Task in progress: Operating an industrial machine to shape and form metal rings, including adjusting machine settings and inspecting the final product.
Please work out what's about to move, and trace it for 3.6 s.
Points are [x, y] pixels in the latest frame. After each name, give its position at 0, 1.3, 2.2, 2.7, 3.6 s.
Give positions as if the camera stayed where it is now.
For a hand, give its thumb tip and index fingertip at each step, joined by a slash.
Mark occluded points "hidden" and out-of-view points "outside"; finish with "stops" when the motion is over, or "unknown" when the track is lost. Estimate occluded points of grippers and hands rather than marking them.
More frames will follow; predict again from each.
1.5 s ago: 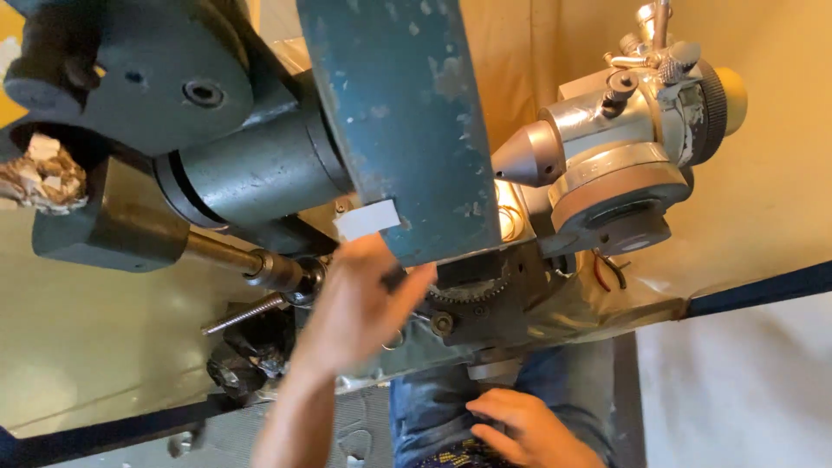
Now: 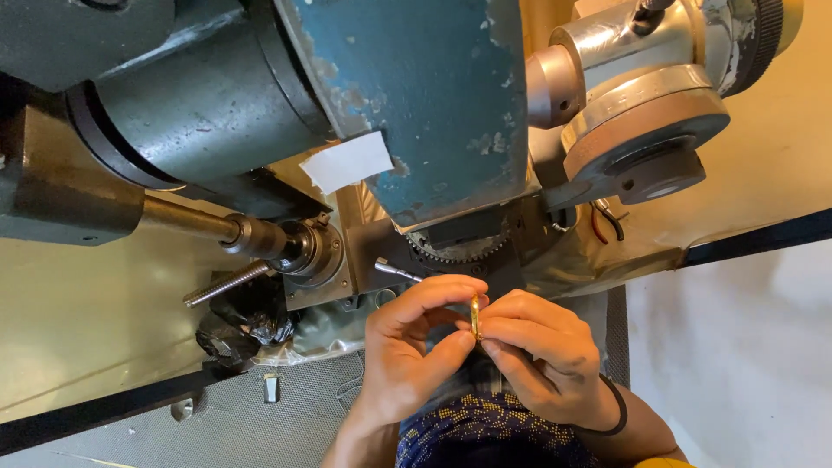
gold metal ring: [474, 317] [471, 333] [476, 314] [475, 307] [469, 339]
left hand: [471, 330]/[476, 297] [463, 346]/[470, 347] [482, 341]/[468, 319] [485, 330]/[476, 315] [474, 362]/[469, 356]
right hand: [486, 339]/[474, 333] [477, 337]/[478, 348] [495, 312]/[488, 301] [490, 322]/[484, 318] [584, 226]/[595, 232]

